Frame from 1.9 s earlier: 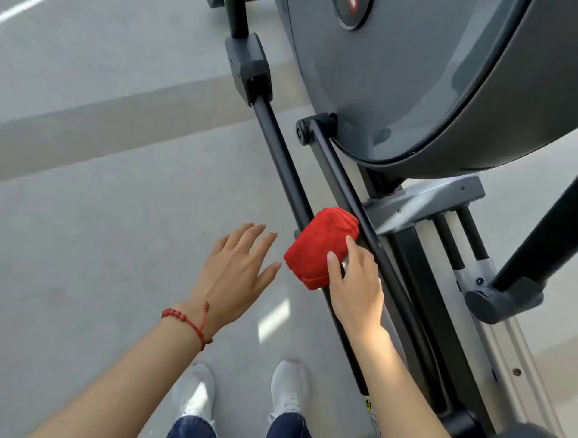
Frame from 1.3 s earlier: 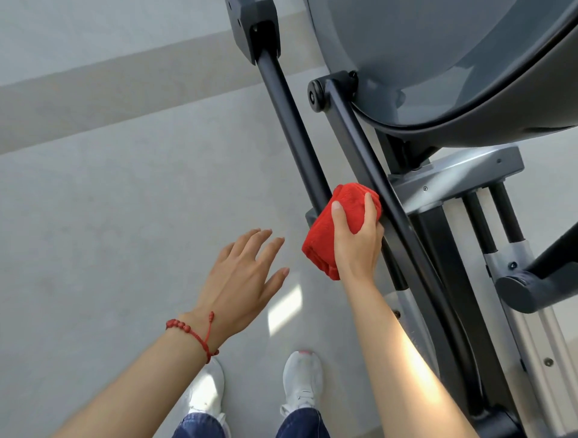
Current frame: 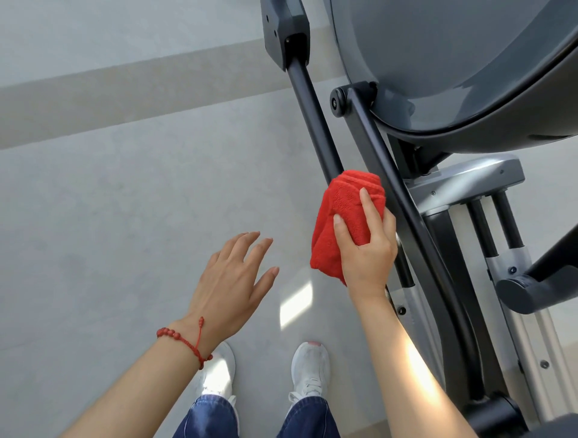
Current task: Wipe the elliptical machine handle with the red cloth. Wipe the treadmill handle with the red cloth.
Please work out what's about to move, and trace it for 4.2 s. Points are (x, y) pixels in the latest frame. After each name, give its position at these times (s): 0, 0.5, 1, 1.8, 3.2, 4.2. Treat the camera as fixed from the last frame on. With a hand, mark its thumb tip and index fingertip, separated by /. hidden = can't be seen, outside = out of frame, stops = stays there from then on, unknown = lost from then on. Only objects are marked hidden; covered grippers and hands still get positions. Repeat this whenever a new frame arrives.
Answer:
folded red cloth: (348, 225) (281, 263) outside hidden hidden hidden
left hand: (274, 264)/(265, 246) (189, 306)/(183, 274) outside unknown
right hand: (336, 216)/(362, 190) (253, 256)/(289, 197) outside unknown

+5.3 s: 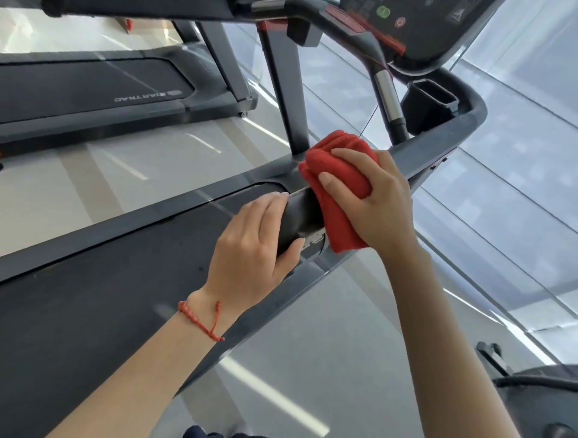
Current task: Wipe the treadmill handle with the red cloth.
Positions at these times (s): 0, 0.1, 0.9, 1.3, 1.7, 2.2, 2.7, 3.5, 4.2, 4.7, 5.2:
folded red cloth: (341, 187) (343, 185) (358, 185) (376, 179) (376, 179) (387, 173) (416, 158) (428, 151) (448, 141) (465, 132) (473, 127)
left hand: (296, 223)/(277, 193) (296, 223)/(277, 194) (312, 211)/(289, 187) (325, 205)/(309, 179) (324, 210)/(314, 180) (330, 203)/(317, 180) (355, 184)/(340, 168) (384, 176)/(372, 162) (409, 164)/(398, 153) (430, 151)/(421, 140) (443, 143)/(433, 133)
right hand: (324, 171)/(332, 147) (326, 169)/(336, 145) (344, 172)/(348, 148) (364, 170)/(363, 146) (363, 170)/(363, 147) (378, 162)/(373, 140) (408, 149)/(401, 130) (416, 145)/(414, 127) (441, 132)/(440, 118) (457, 122)/(458, 110) (466, 117)/(468, 106)

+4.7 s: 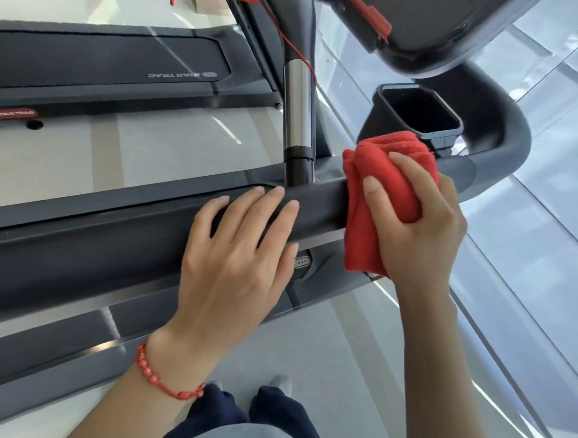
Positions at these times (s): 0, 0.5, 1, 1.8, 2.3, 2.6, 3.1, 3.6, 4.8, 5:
folded red cloth: (388, 200) (431, 190) (468, 182) (496, 159) (459, 127) (430, 106) (432, 109) (464, 116) (487, 115) (509, 115)
left hand: (285, 227)/(282, 198) (325, 214)/(318, 189) (367, 196)/(361, 179) (416, 186)/(403, 170) (409, 176)/(399, 169) (403, 177)/(395, 169) (405, 176)/(395, 169) (430, 167)/(413, 158) (425, 175)/(410, 162) (432, 188)/(416, 173)
right hand: (368, 178)/(388, 150) (413, 168)/(432, 144) (456, 162)/(469, 140) (493, 140)/(506, 113) (444, 126)/(420, 100) (415, 107)/(393, 80) (414, 113)/(387, 89) (453, 124)/(434, 97) (477, 114)/(461, 88) (498, 116)/(486, 85)

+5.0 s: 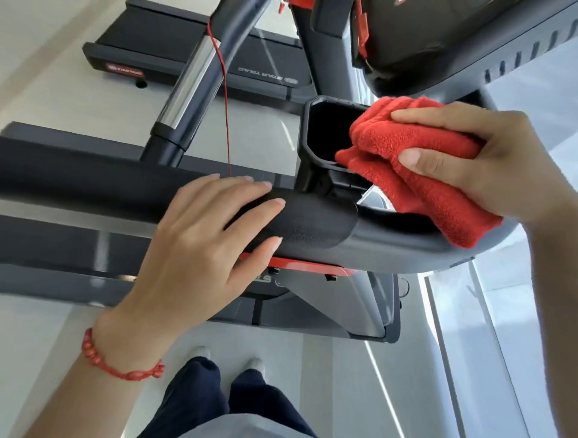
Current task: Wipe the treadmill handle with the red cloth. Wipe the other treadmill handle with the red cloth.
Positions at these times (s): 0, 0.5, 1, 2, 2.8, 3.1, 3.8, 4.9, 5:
folded red cloth: (418, 164) (308, 241) outside outside outside outside outside outside outside
left hand: (270, 221)/(269, 197) (131, 280)/(137, 246) outside outside outside outside outside outside outside
right hand: (398, 160)/(394, 113) (284, 233)/(277, 151) outside outside outside outside outside outside outside

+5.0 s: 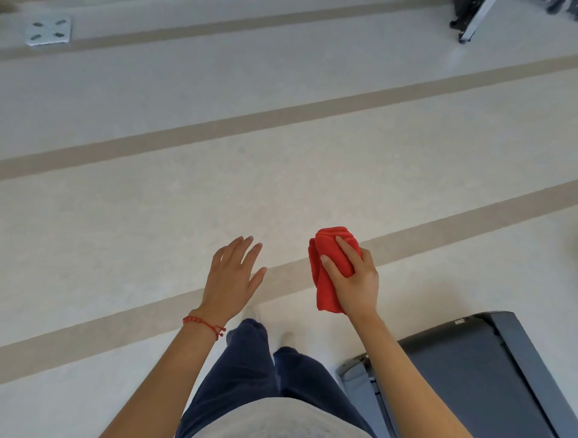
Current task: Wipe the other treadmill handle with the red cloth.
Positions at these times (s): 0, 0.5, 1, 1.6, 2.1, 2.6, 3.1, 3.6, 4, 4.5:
folded red cloth: (334, 269) (333, 200) (392, 191) (480, 192) (543, 163) outside outside outside outside outside
left hand: (265, 258)/(255, 253) (276, 176)/(271, 175) (340, 154)/(337, 152) (439, 141)/(434, 140) (516, 109)/(498, 118) outside/(567, 121) outside outside outside outside
right hand: (326, 256)/(339, 235) (330, 186)/(349, 178) (393, 179)/(412, 176) (484, 181)/(505, 185) (547, 155)/(568, 160) outside outside outside outside outside

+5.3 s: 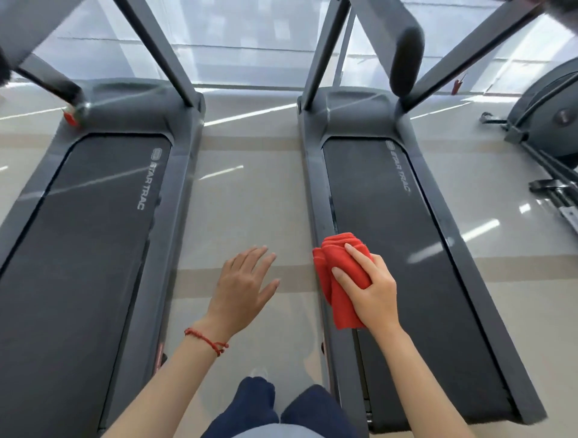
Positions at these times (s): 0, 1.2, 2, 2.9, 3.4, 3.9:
folded red cloth: (344, 278) (434, 45) outside outside outside outside
left hand: (277, 275)/(271, 255) (384, 64)/(381, 51) (408, 38)/(410, 25) (405, 10)/(406, 5) (401, 12)/(405, 8) outside
right hand: (334, 269)/(344, 243) (429, 39)/(436, 16) outside outside outside outside

